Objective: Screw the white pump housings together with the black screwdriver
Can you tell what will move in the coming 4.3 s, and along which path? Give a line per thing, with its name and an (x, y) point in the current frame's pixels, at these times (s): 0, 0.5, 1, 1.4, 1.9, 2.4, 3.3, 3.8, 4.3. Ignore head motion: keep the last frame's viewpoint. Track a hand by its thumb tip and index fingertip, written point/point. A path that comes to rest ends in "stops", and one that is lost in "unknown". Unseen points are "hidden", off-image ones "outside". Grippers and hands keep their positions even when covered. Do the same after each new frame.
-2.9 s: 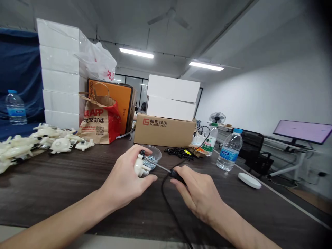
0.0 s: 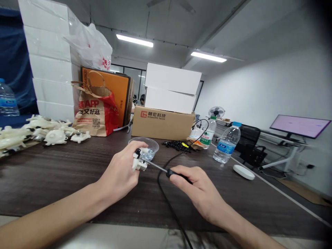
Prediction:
white pump housing with motor: (139, 162) (140, 158) (140, 163) (141, 159) (140, 164) (140, 158) (141, 154) (135, 156) (142, 197)
left hand: (132, 168)/(147, 148) (135, 166)/(147, 147) (132, 169)/(148, 152) (135, 167)/(148, 149) (134, 173)/(148, 155) (133, 165)/(147, 149) (131, 158)/(147, 144) (145, 169)/(144, 152) (125, 217)/(152, 190)
right hand: (171, 174)/(169, 182) (172, 172)/(169, 166) (175, 179)/(171, 178) (168, 173)/(169, 173) (173, 177)/(172, 172) (168, 172)/(168, 170) (171, 162)/(175, 181) (175, 168)/(182, 176) (155, 210)/(148, 182)

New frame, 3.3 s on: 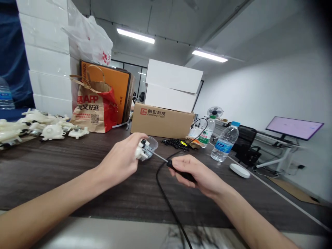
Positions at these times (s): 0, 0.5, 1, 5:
white pump housing with motor: (141, 150) (134, 152) (141, 192) (107, 143)
left hand: (130, 154)/(147, 140) (145, 165)/(143, 149) (125, 211)/(151, 185) (121, 162)/(127, 134)
right hand: (171, 159)/(174, 177) (173, 165)/(180, 173) (154, 205)/(148, 178) (181, 137)/(181, 137)

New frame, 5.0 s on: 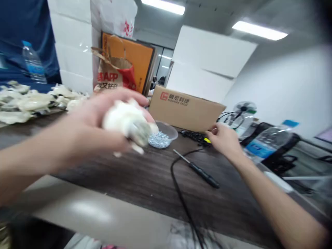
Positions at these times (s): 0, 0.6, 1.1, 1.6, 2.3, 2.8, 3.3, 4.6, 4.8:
white pump housing with motor: (129, 124) (175, 164) (173, 165) (172, 171) (173, 182) (171, 185) (171, 179) (175, 183) (173, 186)
small black plastic clip: hidden (202, 151) (196, 159) (195, 160) (191, 168) (189, 173) (189, 168) (191, 185) (190, 187)
left hand: (145, 151)/(152, 118) (178, 186)/(180, 156) (171, 159)/(185, 164) (178, 156)/(184, 164) (194, 176)/(181, 173) (186, 179)/(175, 172) (184, 175)/(176, 168) (176, 186)/(177, 184) (174, 184)/(178, 184)
right hand: (207, 132)/(208, 131) (201, 153)/(201, 150) (195, 160)/(196, 156) (194, 161)/(197, 159) (187, 175)/(194, 168) (188, 180)/(194, 172) (192, 160)/(192, 166) (153, 135)/(154, 133) (151, 139)/(152, 137)

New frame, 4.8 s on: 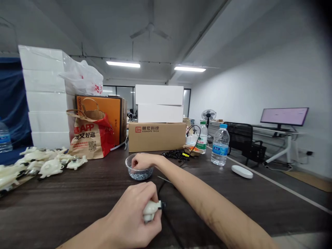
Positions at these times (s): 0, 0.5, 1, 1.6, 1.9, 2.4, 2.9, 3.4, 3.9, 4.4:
white pump housing with motor: (150, 210) (152, 210) (156, 204) (147, 198) (145, 197) (144, 198) (145, 203) (144, 201) (145, 206) (141, 217)
small black plastic clip: (163, 205) (165, 206) (160, 194) (155, 182) (151, 181) (152, 183) (151, 183) (152, 185) (153, 190) (155, 196)
small silver screw: hidden hidden hidden (158, 177) (155, 179) (152, 190) (151, 191) (151, 193) hidden hidden
left hand: (152, 209)/(153, 206) (152, 211)/(154, 208) (166, 209)/(153, 205) (153, 187)/(147, 187) (153, 183)/(147, 184) (150, 187)/(145, 187) (147, 185)/(149, 185) (148, 192)/(146, 191) (145, 190)/(144, 196) (150, 188)/(149, 202)
right hand: (133, 172)/(134, 169) (132, 173)/(134, 171) (141, 155)/(142, 156) (158, 178)/(166, 179) (157, 182)/(158, 180) (154, 191)/(154, 193) (153, 191)/(154, 194) (151, 195)/(151, 181) (152, 197)/(147, 190) (153, 206)/(147, 199)

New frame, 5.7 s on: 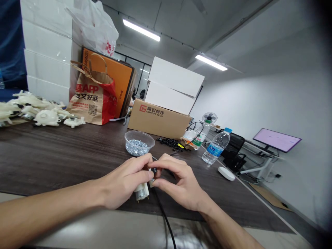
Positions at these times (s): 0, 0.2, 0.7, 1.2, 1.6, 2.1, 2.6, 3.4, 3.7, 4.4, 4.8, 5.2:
white pump housing with motor: (142, 187) (142, 186) (138, 163) (133, 153) (133, 153) (133, 153) (131, 149) (128, 145) stops
black screwdriver: hidden hidden (171, 169) (186, 148) (175, 159) (174, 159) (170, 153) (165, 151) stops
small black plastic clip: (154, 171) (154, 170) (143, 145) (135, 136) (134, 135) (135, 135) (131, 132) hidden hidden hidden hidden hidden
left hand: (155, 173)/(151, 177) (154, 172)/(151, 177) (146, 148)/(145, 152) (138, 135)/(137, 140) (137, 136)/(136, 141) (137, 136)/(137, 141) (134, 131)/(136, 138) (127, 122)/(135, 135) (127, 122)/(135, 136) (126, 125)/(133, 138) stops
right hand: (152, 183)/(147, 168) (154, 183)/(150, 164) (174, 172)/(179, 173) (193, 155)/(193, 151) (183, 166)/(184, 162) (181, 164)/(182, 162) (177, 158)/(177, 153) (179, 158)/(177, 153) (185, 152)/(180, 152) (186, 152)/(183, 154) (184, 156)/(180, 158) (185, 154)/(180, 159)

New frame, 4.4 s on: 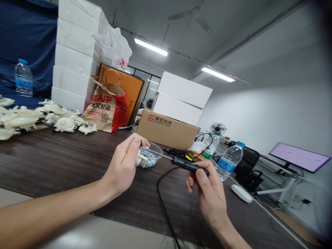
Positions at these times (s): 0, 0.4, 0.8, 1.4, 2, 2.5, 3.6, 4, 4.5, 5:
white pump housing with motor: (141, 158) (139, 156) (140, 156) (139, 155) (136, 152) (139, 156) (140, 160) stops
small black plastic clip: hidden hidden hidden hidden (139, 139) (141, 141) (141, 148) stops
left hand: (140, 136)/(145, 149) (139, 135)/(144, 148) (138, 136)/(144, 148) (138, 134)/(144, 146) (146, 153)/(147, 145) (144, 130)/(150, 149) (141, 135)/(153, 153) stops
right hand: (198, 167)/(194, 169) (196, 171)/(192, 173) (197, 169)/(191, 174) (191, 170)/(187, 173) (184, 169)/(182, 168) (188, 168)/(184, 166) (197, 164)/(189, 172) (196, 162)/(188, 176) (195, 163)/(189, 170) (195, 161)/(189, 175)

